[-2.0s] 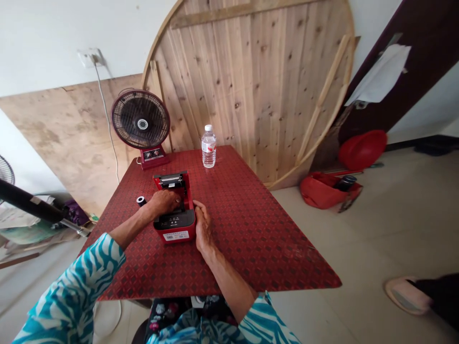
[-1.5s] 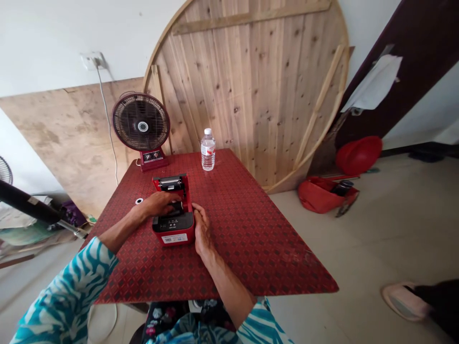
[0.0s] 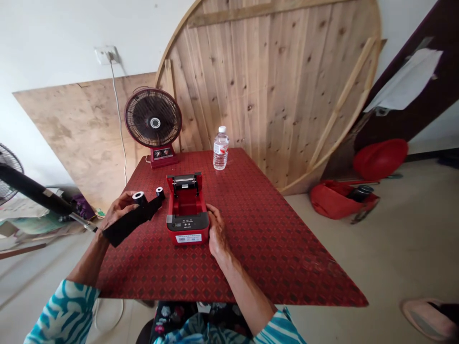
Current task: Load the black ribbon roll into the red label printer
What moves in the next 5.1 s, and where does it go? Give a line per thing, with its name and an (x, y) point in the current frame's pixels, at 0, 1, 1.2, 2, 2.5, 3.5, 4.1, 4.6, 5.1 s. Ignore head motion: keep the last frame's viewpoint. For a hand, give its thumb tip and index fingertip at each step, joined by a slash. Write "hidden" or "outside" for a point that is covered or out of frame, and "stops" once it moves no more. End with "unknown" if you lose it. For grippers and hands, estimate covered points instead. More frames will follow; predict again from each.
black ribbon roll with white core: (140, 204) (187, 208) (189, 209) (187, 209) hidden hidden (187, 214) (187, 208) (188, 200)
left hand: (141, 204)/(140, 198) (183, 211)/(184, 205) (182, 222)/(183, 217) (178, 235)/(185, 235) (178, 239)/(185, 237) (169, 215)/(171, 207) (170, 216)/(171, 205) (193, 208)/(194, 209) (180, 202)/(183, 193)
right hand: (207, 212)/(205, 206) (208, 211)/(204, 205) (208, 212)/(204, 205) (206, 176)/(202, 174) (204, 204)/(203, 197) (210, 204)/(207, 198) stops

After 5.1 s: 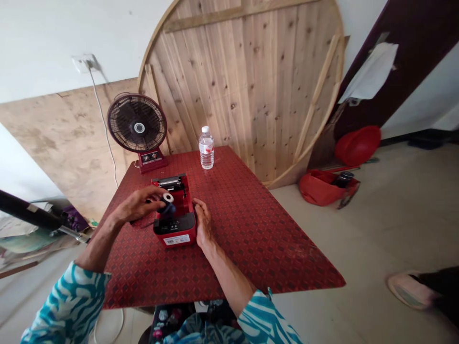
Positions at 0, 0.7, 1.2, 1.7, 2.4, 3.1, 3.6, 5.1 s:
black ribbon roll with white core: (148, 199) (148, 199) (146, 196) (144, 192) (149, 211) (170, 203) (156, 209) (175, 208)
black ribbon roll with white core: (166, 203) (135, 203) stops
left hand: (165, 205)/(168, 196) (139, 203)/(137, 196) unknown
right hand: (197, 205)/(193, 201) (195, 206)/(194, 202) (195, 206)/(194, 202) (194, 206)/(193, 202) (193, 203)/(193, 195) (181, 201)/(176, 194) (162, 219)/(161, 207) (213, 204)/(212, 199)

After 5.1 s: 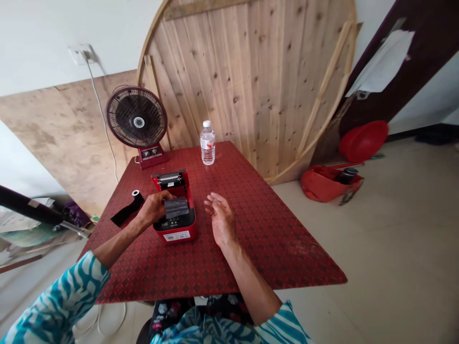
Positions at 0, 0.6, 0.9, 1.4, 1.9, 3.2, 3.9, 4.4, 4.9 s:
black ribbon roll with white core: (175, 204) (172, 205) (171, 204) (174, 210) (174, 217) hidden hidden hidden (177, 218)
left hand: (171, 208)/(170, 206) (168, 207)/(171, 207) (169, 204)/(171, 201) (171, 224)/(173, 223) (167, 239)/(174, 242) (156, 222)/(165, 213) (145, 211)/(151, 206) (158, 218)/(158, 206) (159, 221)/(160, 206)
right hand: (213, 201)/(212, 196) (215, 202)/(213, 196) (213, 202)/(211, 197) (209, 203)/(209, 199) (191, 175)/(191, 171) (191, 208)/(190, 195) (189, 192)/(189, 186) (192, 195)/(192, 188) (196, 201)/(194, 197)

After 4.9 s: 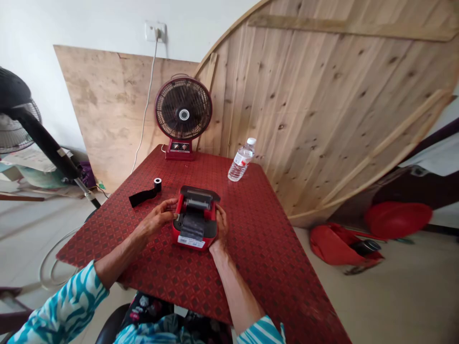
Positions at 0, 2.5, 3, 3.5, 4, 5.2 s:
black ribbon roll with white core: (194, 221) hidden (175, 183) stops
black ribbon roll with white core: (157, 185) (157, 185) (158, 185) (159, 189) (204, 203) (209, 215)

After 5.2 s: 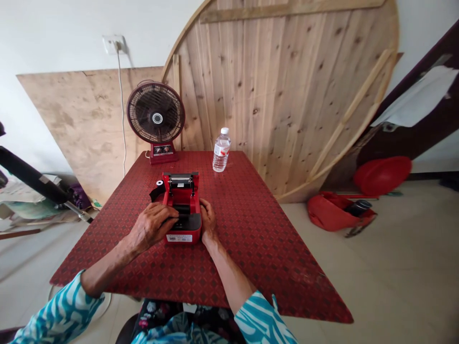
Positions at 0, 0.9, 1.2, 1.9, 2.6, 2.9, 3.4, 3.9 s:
left hand: (177, 219)/(179, 219) (175, 235)/(181, 237) (165, 225)/(168, 213) (162, 214)/(163, 204) (164, 216)/(165, 203) (163, 214)/(163, 204) (181, 208)/(189, 204) (176, 208)/(182, 202)
right hand: (201, 206)/(198, 200) (200, 196)/(197, 198) (199, 203)/(199, 196) unknown

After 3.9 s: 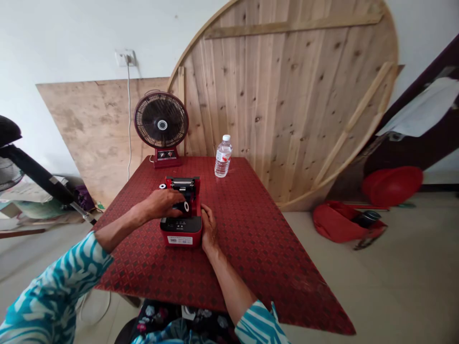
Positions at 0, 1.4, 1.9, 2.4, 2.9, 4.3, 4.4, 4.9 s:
black ribbon roll with white core: (163, 187) (162, 188) (149, 202) (171, 201) (185, 206) (184, 209) (183, 212) (179, 212)
black ribbon roll with white core: (182, 205) (140, 202) stops
left hand: (177, 211)/(183, 205) (163, 191)/(164, 187) (148, 201)/(158, 194) (168, 201)/(176, 198) (185, 211)/(190, 207) (178, 225)/(179, 230) (177, 229)/(180, 233) (173, 236)/(183, 234)
right hand: (203, 211)/(200, 205) (203, 210)/(201, 205) (203, 210)/(200, 206) (202, 210)/(199, 205) (202, 210)/(198, 204) (202, 211)/(199, 205) (202, 209)/(200, 203) (203, 188)/(197, 190)

